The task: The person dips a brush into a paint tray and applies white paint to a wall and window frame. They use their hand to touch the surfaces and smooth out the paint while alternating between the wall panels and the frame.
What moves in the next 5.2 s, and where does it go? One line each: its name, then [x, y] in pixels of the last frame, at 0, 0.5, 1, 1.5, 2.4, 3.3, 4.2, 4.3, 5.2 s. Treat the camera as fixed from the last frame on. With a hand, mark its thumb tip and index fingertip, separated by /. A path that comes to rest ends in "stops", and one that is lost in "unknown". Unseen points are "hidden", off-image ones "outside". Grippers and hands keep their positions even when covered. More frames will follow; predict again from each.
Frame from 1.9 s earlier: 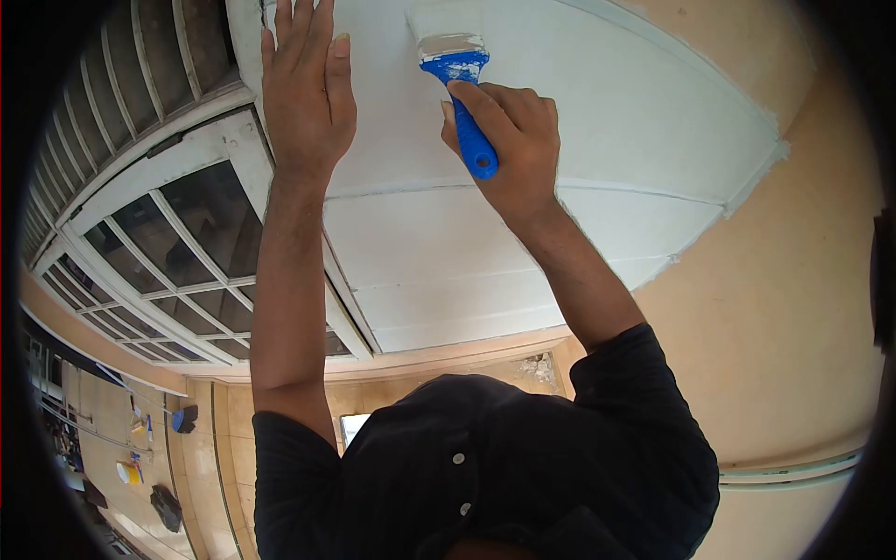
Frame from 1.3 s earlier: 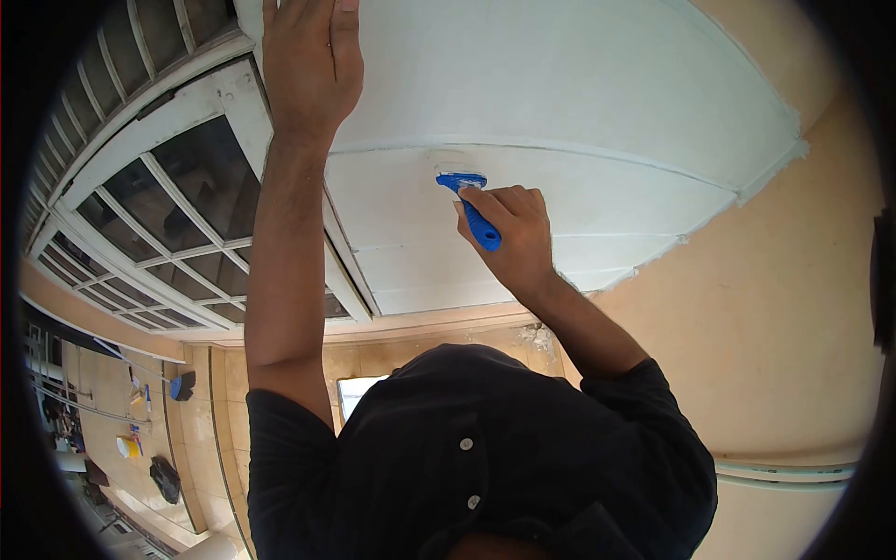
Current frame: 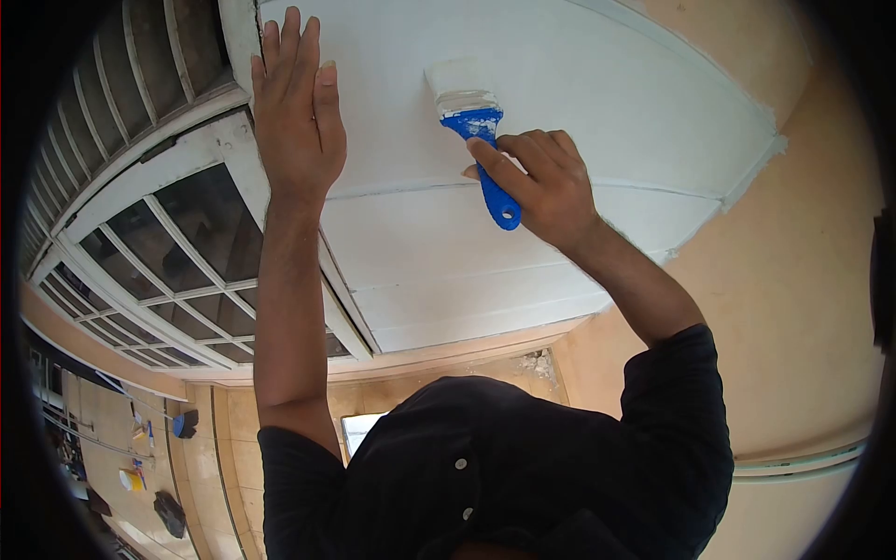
blue-handled paintbrush: [475, 129] [483, 112] [579, 28] [470, 212] [493, 94] [555, 49] [582, 66] [537, 153] [542, 74]
right hand: [474, 176]/[475, 147] [487, 136]/[495, 110] [515, 9]/outside [475, 223]/[474, 200] [489, 99]/[507, 88] [516, 48]/[529, 20] [566, 118]/[576, 90] [534, 189]/[540, 167] [529, 152]/[548, 119]

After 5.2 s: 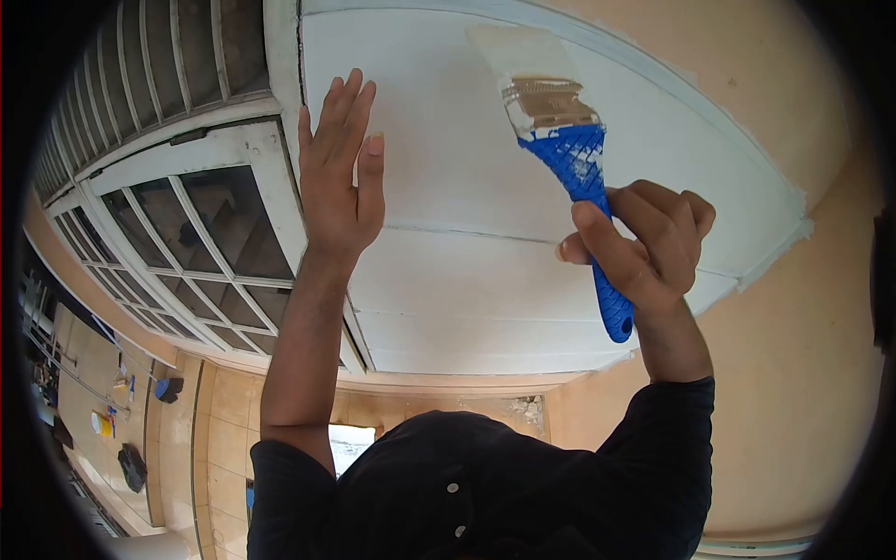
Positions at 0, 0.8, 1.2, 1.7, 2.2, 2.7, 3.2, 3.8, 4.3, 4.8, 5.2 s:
blue-handled paintbrush: [571, 157] [518, 251] [514, 247] [515, 239] [516, 230] [508, 228] [491, 79] [518, 85] [449, 255] [487, 113] [473, 175]
left hand: [375, 136]/[374, 85] [386, 206]/[391, 147] [392, 209]/[400, 138] [375, 132]/[370, 82] [252, 110]/[250, 57] [285, 126]/[261, 97] [319, 58]/[306, 37] [365, 72]/[364, 44] [347, 80]/[342, 56] [382, 78]/[327, 11] [379, 78]/[328, 11]
right hand: [543, 237]/[566, 212] [515, 318]/[529, 304] [511, 313]/[526, 294] [511, 308]/[527, 287] [515, 302]/[535, 271] [512, 298]/[528, 262] [485, 153]/[495, 122] [518, 95]/[530, 71] [451, 276]/[457, 263] [481, 164]/[479, 151] [477, 198]/[487, 179]

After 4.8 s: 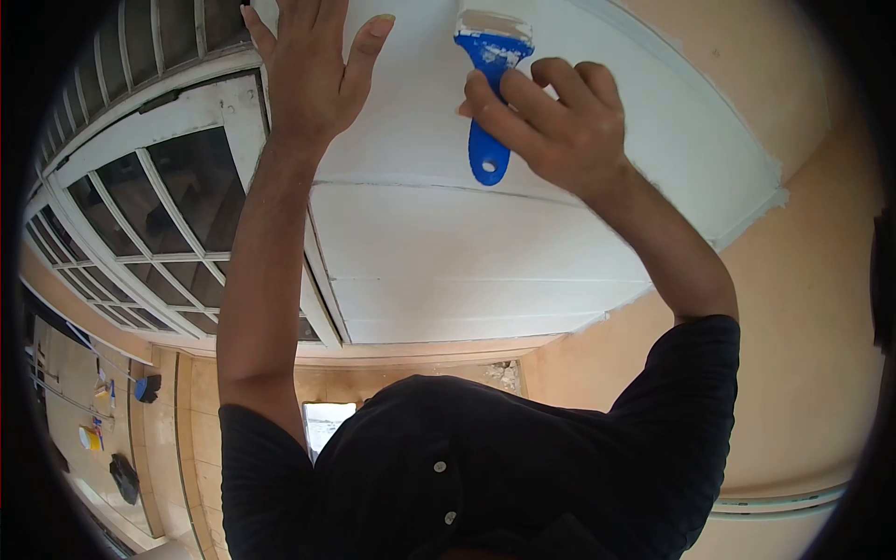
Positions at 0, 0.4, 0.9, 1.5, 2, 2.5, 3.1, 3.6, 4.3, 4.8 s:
blue-handled paintbrush: [493, 56] [470, 119] [475, 161] [588, 46] [516, 65] [441, 199] [473, 165] [564, 2] [596, 86] [626, 29]
left hand: [386, 18]/outside [385, 17]/outside [406, 15]/outside [447, 21]/outside [445, 7]/outside [367, 13]/outside [360, 28]/outside [372, 47]/outside [434, 57]/outside [446, 66]/[440, 5]
right hand: [482, 106]/[484, 91] [475, 141]/[485, 123] [476, 188]/[475, 188] [563, 94]/[583, 80] [506, 88]/[518, 70] [454, 211]/[457, 202] [470, 191]/[471, 194] [537, 59]/[553, 45] [578, 130]/[589, 121] [613, 69]/[627, 51]

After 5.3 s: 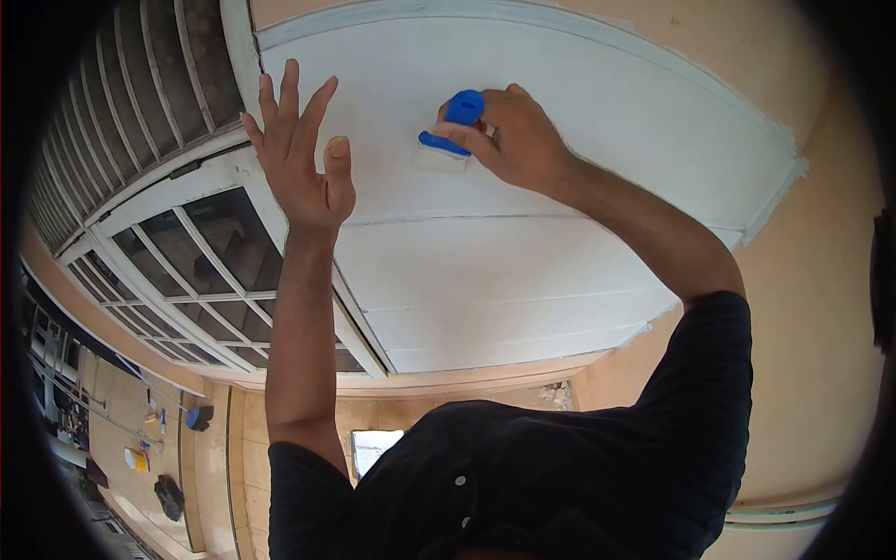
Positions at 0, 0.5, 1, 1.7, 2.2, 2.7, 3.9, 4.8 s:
blue-handled paintbrush: [447, 140] [403, 244] [405, 128] [380, 135] [322, 70] [331, 182] [369, 216] [376, 108]
left hand: [338, 137]/[339, 83] [300, 159]/[297, 109] [283, 170]/[276, 127] [264, 178]/[267, 121] [244, 192]/[256, 129] [239, 194]/[250, 137] unknown
right hand: [438, 141]/[459, 138] [418, 247]/[418, 242] [408, 172]/[407, 160] [387, 162]/[383, 171] [326, 92]/[341, 85] [310, 177]/[337, 170] [378, 230]/[380, 219] [380, 158]/[383, 156]

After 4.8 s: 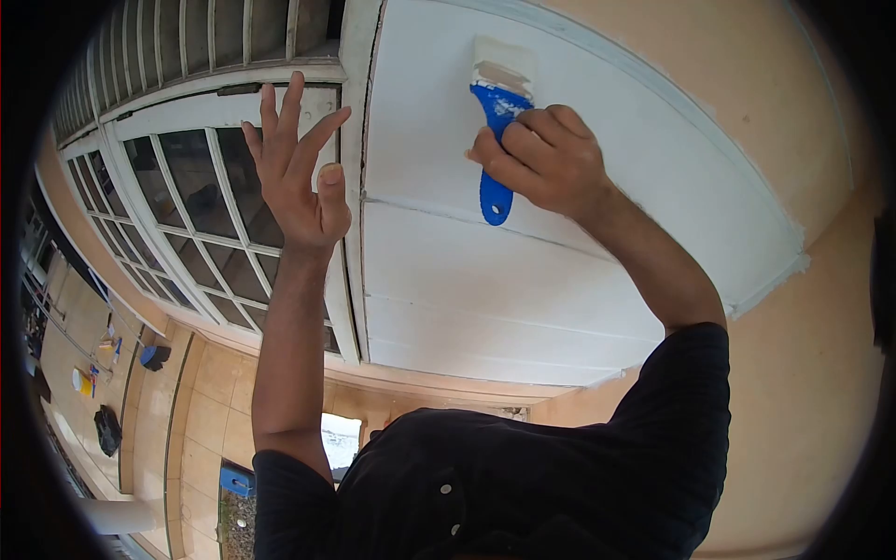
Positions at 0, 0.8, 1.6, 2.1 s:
blue-handled paintbrush: [500, 105] [394, 186] [412, 183] [472, 229]
right hand: [485, 155]/[492, 155] [395, 204]/[398, 206] [426, 160]/[425, 162] [474, 219]/[461, 219]

